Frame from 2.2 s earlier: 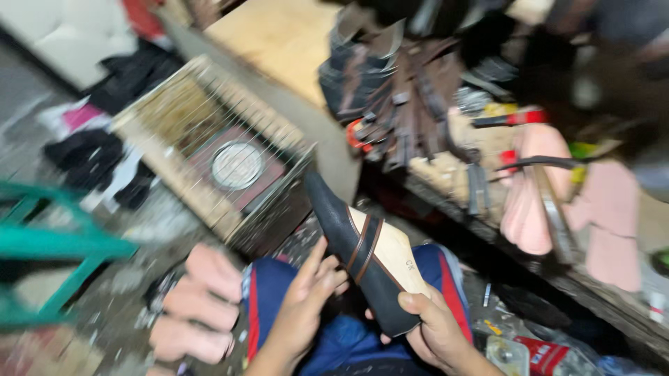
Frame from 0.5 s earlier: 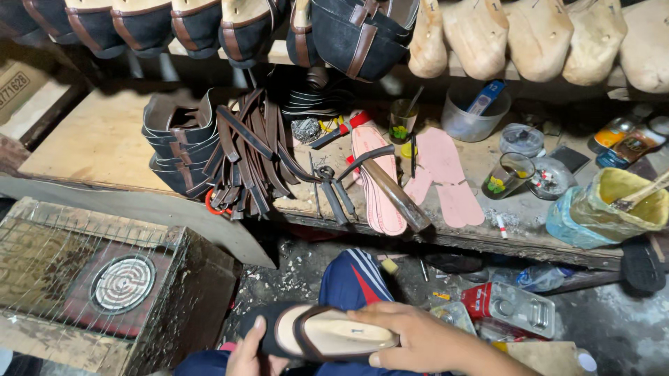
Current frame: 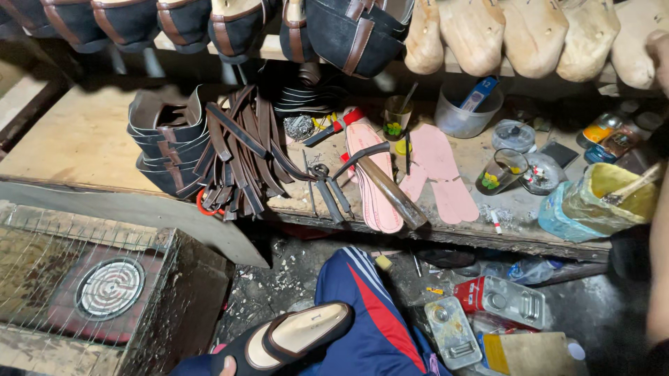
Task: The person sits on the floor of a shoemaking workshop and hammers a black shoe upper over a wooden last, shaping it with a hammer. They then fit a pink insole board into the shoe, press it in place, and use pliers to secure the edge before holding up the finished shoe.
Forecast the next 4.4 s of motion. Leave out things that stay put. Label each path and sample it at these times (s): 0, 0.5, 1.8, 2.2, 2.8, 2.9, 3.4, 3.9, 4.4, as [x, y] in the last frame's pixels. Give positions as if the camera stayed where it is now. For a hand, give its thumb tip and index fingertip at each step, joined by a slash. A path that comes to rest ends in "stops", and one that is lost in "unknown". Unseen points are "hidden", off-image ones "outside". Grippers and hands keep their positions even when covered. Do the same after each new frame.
black shoe with brown strap on a last: [284, 339] [249, 369] [530, 155] hidden hidden hidden hidden hidden hidden
bare wooden shoe last: hidden hidden [369, 371] [375, 372] [354, 368] [326, 365] outside [266, 348] [265, 348]
wooden-handled cobbler's hammer: [387, 186] [387, 186] [387, 186] [387, 186] [387, 186] [387, 186] [387, 186] [391, 176] [447, 174]
stack of pink insole boards: [373, 175] [373, 175] [373, 175] [373, 175] [373, 175] [373, 175] [373, 175] [373, 175] [401, 161]
left hand: [224, 338]/[247, 321] outside/[176, 355] [283, 325]/[284, 311] [315, 353]/[325, 350] [301, 357]/[310, 346] [275, 350]/[285, 341] outside/[291, 364] outside/[235, 342] outside/[234, 342]

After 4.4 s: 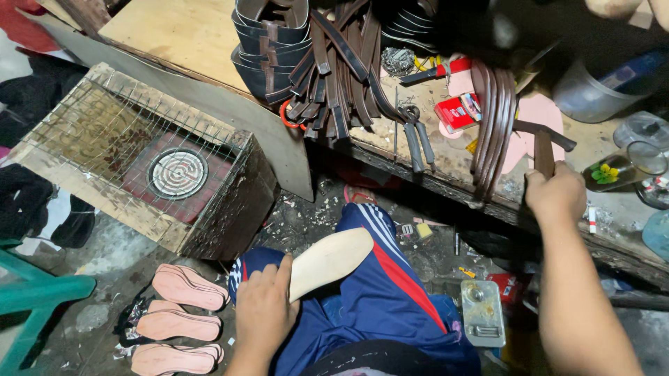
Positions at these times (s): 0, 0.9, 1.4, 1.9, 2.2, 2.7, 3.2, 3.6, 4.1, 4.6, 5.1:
bare wooden shoe last: [322, 264] [322, 262] [322, 258] [321, 254] [323, 256] [319, 264] [298, 270] [277, 281] [289, 274] [301, 274] [294, 274]
stack of pink insole boards: [493, 127] [471, 122] [427, 85] [405, 78] stops
single pink insole board: hidden hidden [465, 92] [465, 92] [467, 118] [471, 132] [332, 255] [314, 259] [299, 260] [303, 264] [298, 281]
left hand: [296, 302]/[289, 251] [296, 304]/[289, 252] [298, 299]/[290, 249] [301, 291]/[289, 247] [303, 292]/[289, 255] [301, 302]/[276, 262] [289, 305]/[270, 266] [279, 305]/[263, 267] [280, 304]/[265, 263] [273, 285]/[266, 265] [247, 316]/[245, 290]
right hand: [530, 171]/[553, 168] [452, 152]/[502, 121] [422, 112]/[440, 84] [427, 120]/[455, 93] [451, 162]/[479, 137] [463, 182]/[457, 168] [310, 307]/[317, 304] [311, 284]/[292, 262] [291, 291]/[272, 269] [297, 292]/[280, 262] [366, 258]/[364, 250]

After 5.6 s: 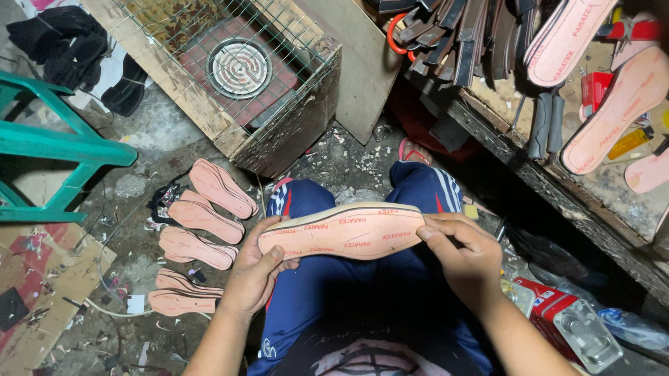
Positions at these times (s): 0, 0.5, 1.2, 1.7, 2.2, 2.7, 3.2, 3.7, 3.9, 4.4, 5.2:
bare wooden shoe last: [343, 226] [367, 224] [358, 221] [362, 225] [370, 226] [372, 225] [377, 227] [373, 220] stops
single pink insole board: [343, 234] [367, 211] [364, 209] [369, 214] stops
left hand: [279, 247]/[282, 219] [325, 217]/[320, 199] [331, 238]/[323, 193] [332, 242]/[321, 202] [330, 243]/[322, 203] [331, 244]/[322, 202] [337, 243]/[331, 203] [329, 242]/[328, 200] [334, 241]/[327, 199] [334, 239]/[327, 195] [336, 238]/[332, 197]
right hand: [427, 233]/[426, 224] [423, 213]/[430, 179] [364, 231]/[354, 193] [359, 236]/[355, 187] [588, 69]/[592, 70] [574, 54]/[591, 56] [451, 160]/[453, 149] [312, 228]/[313, 219] [319, 222]/[318, 217] [318, 220]/[316, 214] [309, 229]/[308, 218]

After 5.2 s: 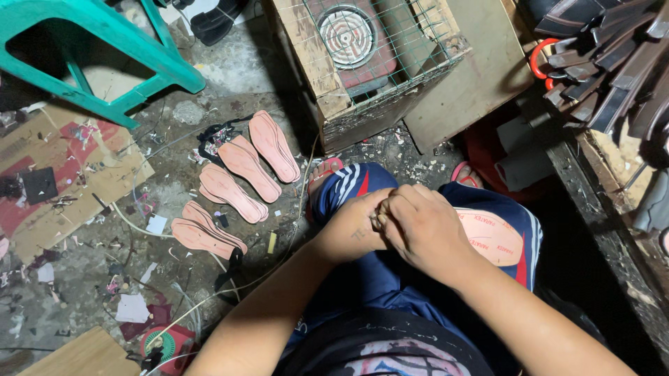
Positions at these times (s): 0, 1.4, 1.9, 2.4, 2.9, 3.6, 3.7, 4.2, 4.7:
bare wooden shoe last: [445, 235] [434, 244] [443, 245] [445, 236] [447, 238] [454, 237] [470, 245] [489, 303] [509, 325]
wooden-handled cobbler's hammer: hidden outside outside [445, 254] [429, 246] [477, 357] [484, 360] stops
single pink insole board: [450, 230] [440, 233] [448, 230] [450, 226] [450, 229] [454, 224] [472, 229] [513, 230] [529, 251]
left hand: [400, 242]/[408, 201] [393, 244]/[398, 200] [401, 244]/[404, 202] [398, 237]/[408, 198] [399, 239]/[407, 201] [445, 261]/[479, 200] [459, 273]/[488, 212] [468, 237]/[520, 263] [499, 348]/[524, 309]
right hand: [383, 224]/[388, 214] outside [639, 316]/[656, 309] [435, 279]/[444, 250] [428, 279]/[432, 262] outside [518, 365]/[523, 353] [566, 283]/[595, 242] [581, 312]/[575, 262]

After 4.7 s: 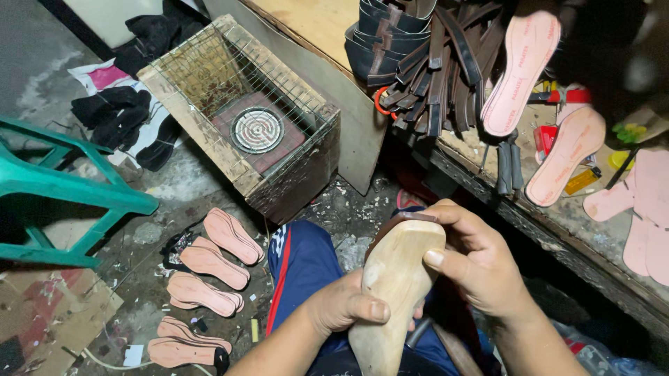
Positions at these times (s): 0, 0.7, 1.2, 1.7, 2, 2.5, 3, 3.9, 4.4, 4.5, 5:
bare wooden shoe last: [395, 290] [376, 256] [381, 253] [384, 249] [384, 246] [383, 245] [384, 248] stops
wooden-handled cobbler's hammer: [450, 345] [450, 345] [450, 345] [450, 345] [450, 345] [450, 345] hidden hidden hidden [485, 346] [480, 289]
single pink insole board: [387, 228] [372, 246] [380, 246] [385, 243] [385, 239] [385, 239] [384, 243] stops
left hand: [382, 309]/[420, 277] [390, 278]/[391, 221] [423, 273]/[433, 237] [430, 270]/[438, 236] [430, 267]/[438, 232] [430, 267]/[437, 232] [430, 273]/[426, 237] [424, 254]/[429, 241] [425, 249]/[423, 245] stops
right hand: [430, 256]/[418, 222] [434, 272]/[426, 245] [446, 272]/[440, 243] [545, 136]/[549, 133] [521, 115]/[524, 113] [556, 105]/[564, 104] [449, 253]/[446, 248] [430, 253]/[434, 242] [452, 306]/[474, 304] [464, 356]/[480, 346] [475, 316]/[482, 294]

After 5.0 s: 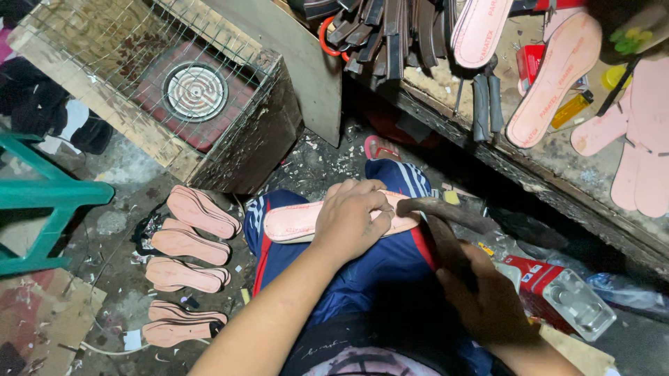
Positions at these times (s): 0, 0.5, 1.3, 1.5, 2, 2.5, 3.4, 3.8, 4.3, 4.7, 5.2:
bare wooden shoe last: [341, 222] [342, 224] [342, 224] [343, 224] [342, 223] [340, 243] [364, 245] [205, 193] [138, 173] [174, 123] [178, 127]
wooden-handled cobbler's hammer: [447, 249] [452, 242] [434, 244] [520, 273] [548, 198] [602, 174] [604, 189] hidden hidden hidden hidden
single pink insole board: [341, 216] [342, 217] [342, 218] [343, 218] [342, 215] [344, 158] hidden hidden hidden hidden hidden
left hand: [386, 218]/[384, 215] [391, 228]/[384, 213] [392, 240]/[386, 199] [393, 240]/[385, 198] [379, 251]/[384, 199] [337, 233]/[349, 186] [327, 316]/[348, 273] [202, 258]/[219, 224] [143, 194]/[153, 191] [167, 153]/[176, 149] [167, 155]/[180, 151]
right hand: [444, 275]/[452, 248] [443, 271]/[451, 249] [431, 270]/[442, 253] [440, 272]/[447, 257] [531, 232]/[563, 205] [581, 203]/[619, 195] [406, 191]/[390, 179] [414, 194]/[419, 177] [399, 184]/[402, 176] [395, 178]/[397, 170] [394, 179]/[398, 171]

